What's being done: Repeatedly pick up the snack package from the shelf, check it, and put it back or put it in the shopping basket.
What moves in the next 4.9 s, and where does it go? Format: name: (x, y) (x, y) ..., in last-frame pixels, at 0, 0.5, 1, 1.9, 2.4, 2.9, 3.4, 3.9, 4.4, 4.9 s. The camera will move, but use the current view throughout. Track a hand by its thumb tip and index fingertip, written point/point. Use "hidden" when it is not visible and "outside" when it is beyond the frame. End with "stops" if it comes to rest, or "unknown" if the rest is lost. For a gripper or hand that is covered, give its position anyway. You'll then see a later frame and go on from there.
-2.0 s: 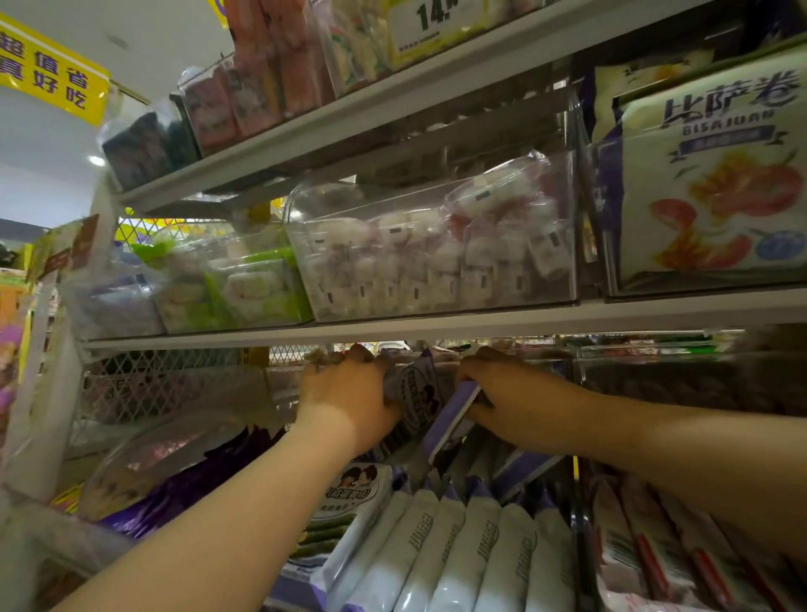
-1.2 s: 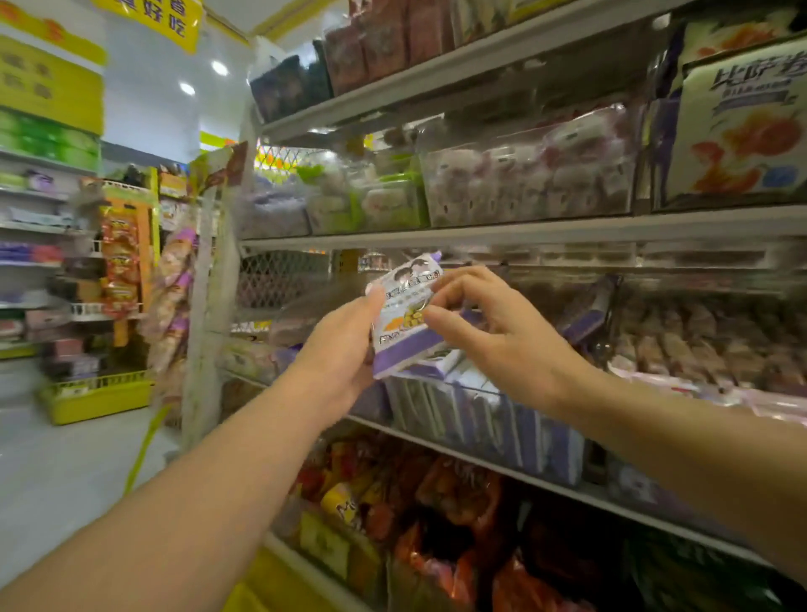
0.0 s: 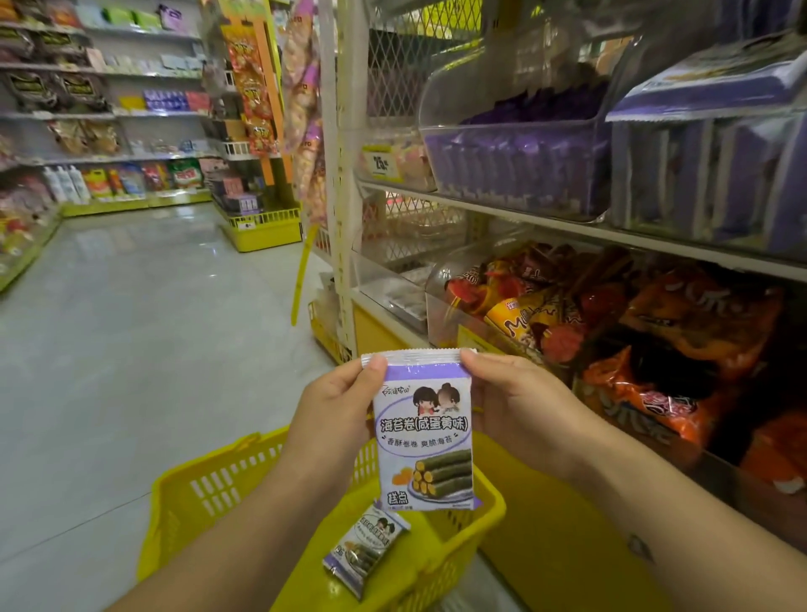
white and purple seaweed roll packet: (424, 429) (416, 415) (437, 381) (430, 381) (419, 369) (424, 370) (421, 393) (407, 409) (414, 368) (715, 232)
left hand: (383, 355)/(411, 360) (344, 341)/(381, 343) (400, 397)/(416, 397) (433, 404)/(442, 356) (403, 383)/(410, 333) (410, 382)/(406, 341) (405, 410)/(424, 362) (374, 366)/(399, 386) (425, 368)/(430, 342) (751, 192)/(652, 116)
right hand: (453, 356)/(416, 368) (430, 426)/(405, 434) (444, 383)/(419, 394) (458, 357)/(450, 325) (448, 366)/(440, 294) (430, 418)/(422, 316) (430, 483)/(409, 323) (415, 495)/(384, 338) (421, 429)/(402, 360) (733, 295)/(731, 152)

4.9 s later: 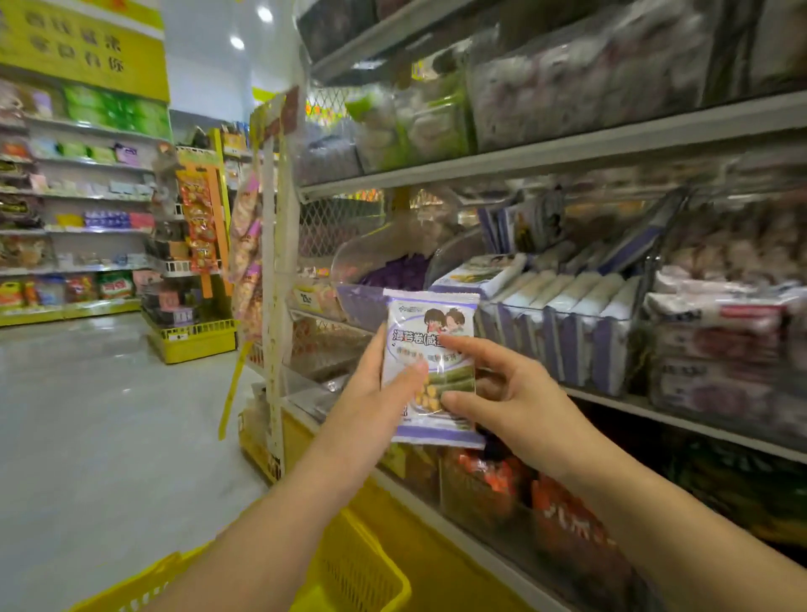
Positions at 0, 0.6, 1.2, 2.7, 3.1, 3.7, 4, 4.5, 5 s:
white and purple seaweed roll packet: (431, 368) (562, 213) (572, 210) (558, 236) hidden hidden hidden hidden hidden
white and purple seaweed roll packet: hidden hidden hidden hidden (575, 249) (589, 246) (586, 218) (516, 216) (402, 400)
left hand: (429, 356)/(412, 315) (558, 242)/(562, 212) (569, 229)/(570, 221) (556, 251)/(565, 223) (548, 255)/(566, 251) (559, 256)/(566, 256) (553, 228)/(562, 218) (502, 219)/(510, 213) (394, 359)/(404, 363)
right hand: (439, 396)/(432, 336) (549, 209)/(562, 201) (554, 210)/(557, 210) (551, 246)/(548, 230) (593, 237)/(592, 233) (602, 203)/(601, 199) (624, 173)/(619, 186) (562, 172)/(544, 182) (416, 349)/(397, 357)

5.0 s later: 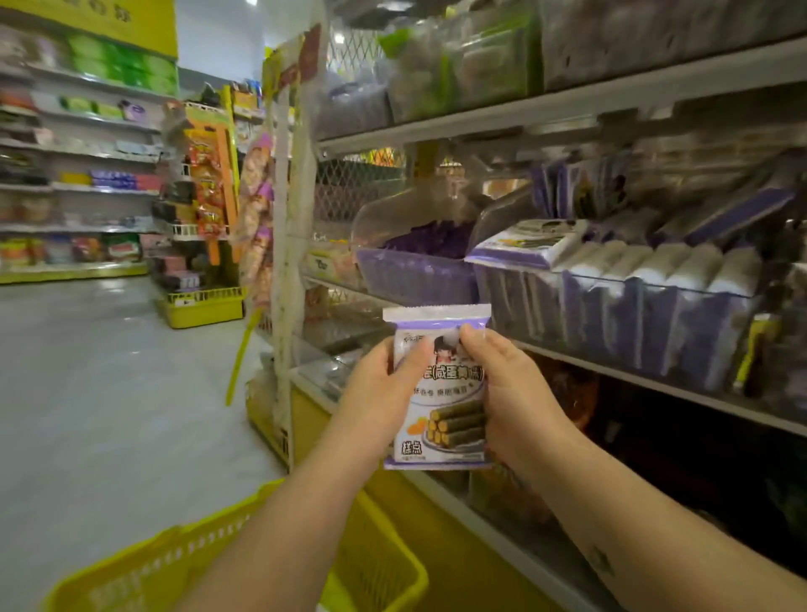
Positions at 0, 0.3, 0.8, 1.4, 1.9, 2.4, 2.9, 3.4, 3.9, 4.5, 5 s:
white and purple seaweed roll packet: (439, 387) (414, 441) (434, 453) (404, 436) (401, 430) (393, 416) (430, 418) (427, 430) (425, 434) (443, 430) (444, 407)
left hand: (432, 339)/(442, 344) (396, 377)/(415, 391) (406, 392)/(425, 396) (352, 390)/(381, 390) (348, 389)/(377, 390) (407, 405)/(418, 399) (406, 418)/(396, 365) (437, 461)/(408, 380) (397, 418)/(404, 405) (449, 485)/(419, 386) (417, 391)/(436, 381)
right hand: (459, 328)/(435, 336) (426, 393)/(408, 398) (453, 403)/(430, 400) (438, 454)/(414, 467) (426, 489)/(415, 423) (418, 476)/(406, 430) (454, 437)/(453, 378) (425, 459)/(439, 379) (428, 460)/(426, 388) (449, 438)/(442, 402) (469, 439)/(467, 383)

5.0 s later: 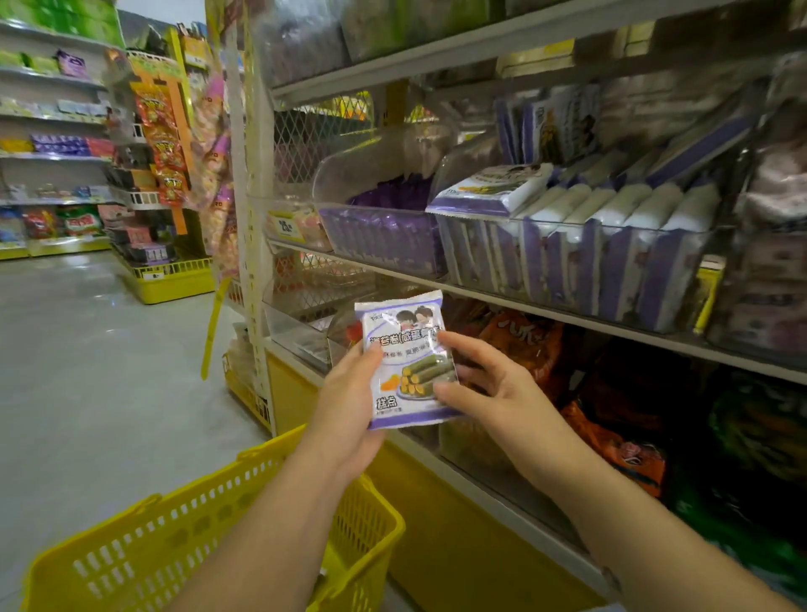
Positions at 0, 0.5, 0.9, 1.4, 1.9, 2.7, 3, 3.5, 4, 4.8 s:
white and purple seaweed roll packet: (409, 360) (586, 150) (632, 136) (623, 137) (609, 155) hidden hidden hidden hidden hidden
white and purple seaweed roll packet: (701, 141) (701, 141) (701, 141) (701, 141) (701, 141) (708, 130) (686, 107) (598, 111) (587, 122) (594, 120)
left hand: (382, 345)/(402, 334) (539, 166)/(569, 175) (592, 117)/(602, 97) (611, 169)/(619, 155) (607, 182)/(601, 171) (704, 167)/(715, 109) (662, 117)/(661, 114) (566, 103)/(576, 63) (573, 151)/(598, 99) (593, 141)/(605, 105)
right hand: (432, 388)/(429, 334) (593, 189)/(591, 159) (616, 104)/(633, 106) (595, 127)/(613, 107) (592, 135)/(591, 117) (711, 114)/(676, 121) (699, 69)/(687, 71) (610, 115)/(593, 70) (647, 169)/(628, 173) (643, 171)/(626, 184)

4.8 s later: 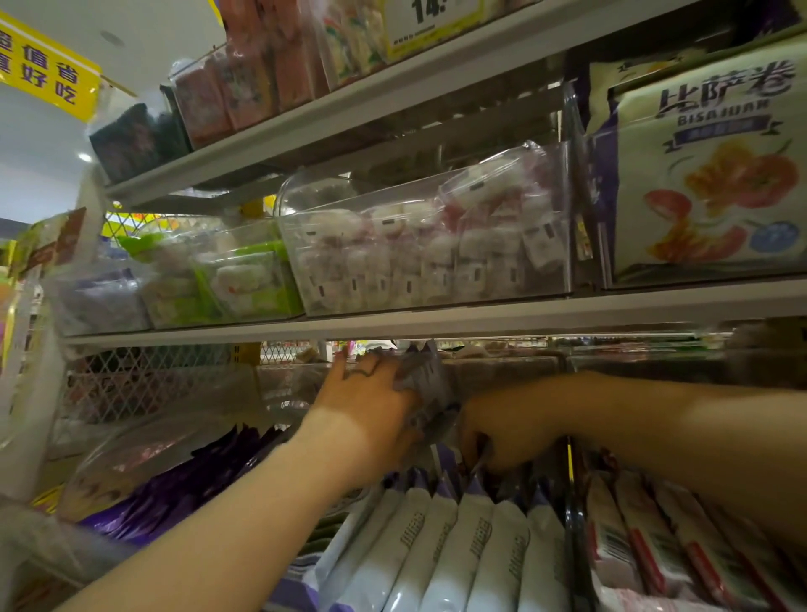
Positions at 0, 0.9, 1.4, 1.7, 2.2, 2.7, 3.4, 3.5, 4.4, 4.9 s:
white and purple seaweed roll packet: (425, 385) (418, 379) (406, 391) stops
white and purple seaweed roll packet: (449, 452) (467, 401) (432, 421) (250, 576) outside outside outside outside outside outside
left hand: (423, 424)/(429, 381) (466, 449)/(445, 372) (385, 399)/(388, 410) (215, 471)/(271, 480) outside outside outside outside outside outside
right hand: (480, 459)/(469, 466) (478, 363)/(472, 367) (445, 401)/(438, 388) outside outside outside outside outside outside outside

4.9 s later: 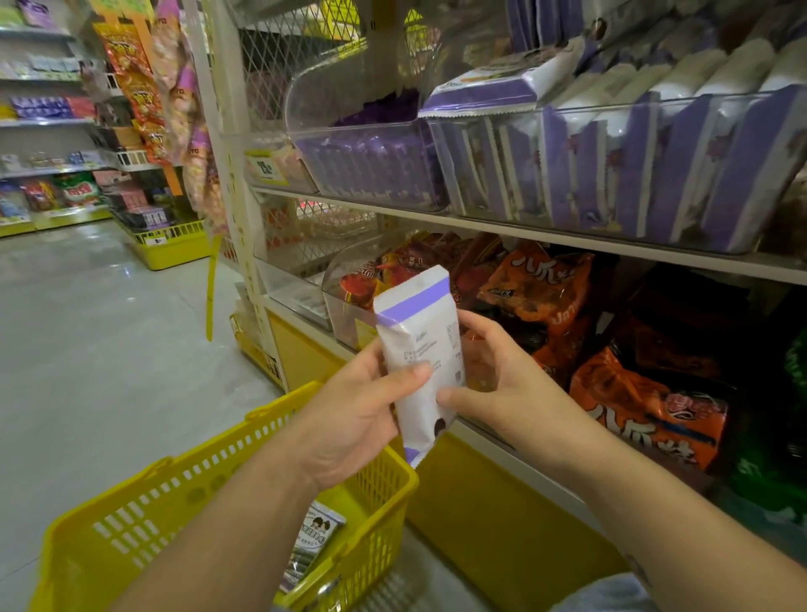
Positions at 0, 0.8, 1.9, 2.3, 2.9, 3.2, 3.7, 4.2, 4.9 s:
white and purple seaweed roll packet: (422, 362) (395, 337) (415, 339) (417, 331) outside outside outside (703, 5) hidden
left hand: (431, 374)/(441, 326) (363, 323)/(370, 294) (390, 331)/(384, 302) (405, 302)/(405, 278) (555, 3)/outside outside (631, 33)/(634, 23) (587, 68)/(610, 48) (598, 64)/(612, 47)
right hand: (433, 394)/(441, 310) (434, 408)/(413, 312) (441, 369)/(417, 336) (428, 364)/(409, 326) (697, 60)/outside outside outside (679, 9)/outside (703, 19)/(702, 45)

